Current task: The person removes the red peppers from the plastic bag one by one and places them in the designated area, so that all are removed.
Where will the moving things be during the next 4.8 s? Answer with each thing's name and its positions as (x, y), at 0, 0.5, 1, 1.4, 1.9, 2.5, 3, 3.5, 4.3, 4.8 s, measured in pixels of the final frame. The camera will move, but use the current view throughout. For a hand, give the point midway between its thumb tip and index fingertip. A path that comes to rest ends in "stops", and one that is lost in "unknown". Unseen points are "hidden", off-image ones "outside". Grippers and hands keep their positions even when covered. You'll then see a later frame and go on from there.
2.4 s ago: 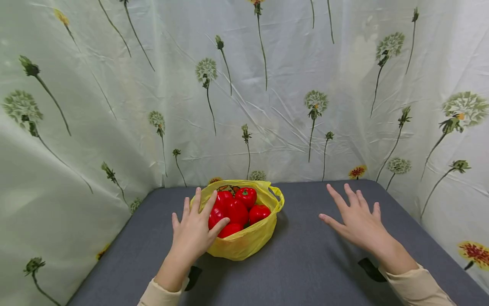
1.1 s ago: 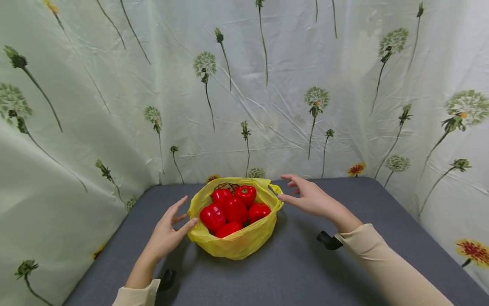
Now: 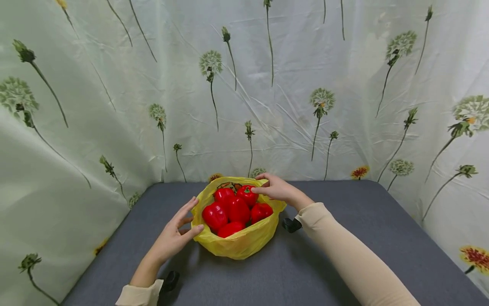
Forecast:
red bell pepper: (248, 195) (248, 195) (248, 195) (248, 195) (247, 194) (247, 193) (249, 190) (254, 184) (281, 177) (294, 179)
right hand: (251, 186) (247, 184) (247, 182) (246, 186) (245, 192) (244, 191) (248, 183) (255, 177) (282, 170) (296, 173)

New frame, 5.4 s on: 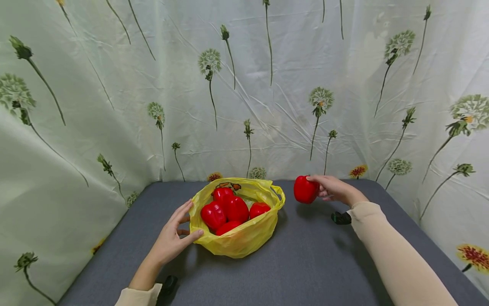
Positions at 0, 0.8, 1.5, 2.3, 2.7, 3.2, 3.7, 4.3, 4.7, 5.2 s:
red bell pepper: (306, 190) (310, 202) (311, 203) (310, 202) (308, 202) (297, 201) stops
right hand: (309, 183) (315, 196) (316, 194) (317, 194) (316, 194) (320, 187) (317, 170) (290, 163) (271, 169) (255, 186)

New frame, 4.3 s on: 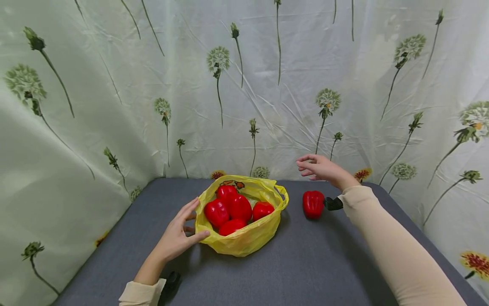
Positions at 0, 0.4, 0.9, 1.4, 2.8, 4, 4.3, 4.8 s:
right hand: (295, 163) (276, 168) (260, 185) (260, 198) (264, 212) (262, 218) (261, 216) (262, 203)

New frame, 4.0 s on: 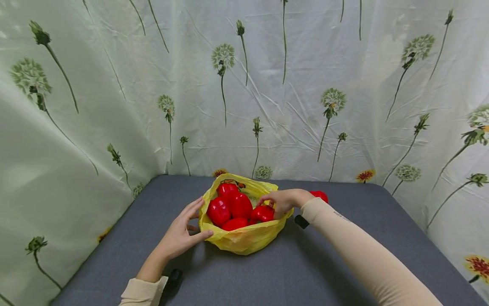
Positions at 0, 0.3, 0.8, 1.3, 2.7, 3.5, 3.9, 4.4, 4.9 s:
red bell pepper: (263, 213) (263, 211) (264, 204) (267, 197) (295, 176) (314, 178) (322, 181) (328, 180) (337, 188)
right hand: (265, 217) (264, 215) (265, 203) (265, 197) (297, 171) (317, 172) (326, 174) (333, 173) (343, 182)

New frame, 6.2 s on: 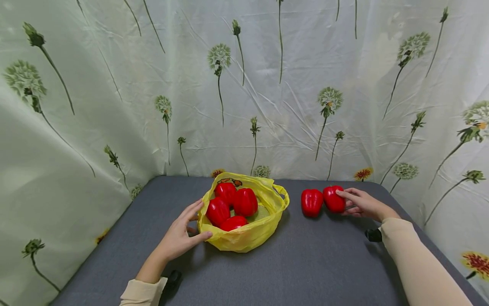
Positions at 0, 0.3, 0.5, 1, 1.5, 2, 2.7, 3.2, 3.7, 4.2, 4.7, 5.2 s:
right hand: (340, 194) (338, 195) (337, 197) (338, 198) (340, 196) (345, 188) (332, 174) (313, 171) (297, 171) (281, 171) (264, 173) (253, 178)

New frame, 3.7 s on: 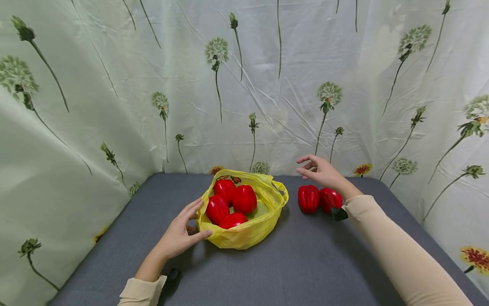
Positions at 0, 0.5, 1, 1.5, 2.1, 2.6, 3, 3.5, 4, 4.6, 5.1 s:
right hand: (296, 168) (280, 168) (263, 170) (252, 175) (244, 183) (242, 186) (239, 189) (237, 192) (242, 194) (248, 198) (247, 192)

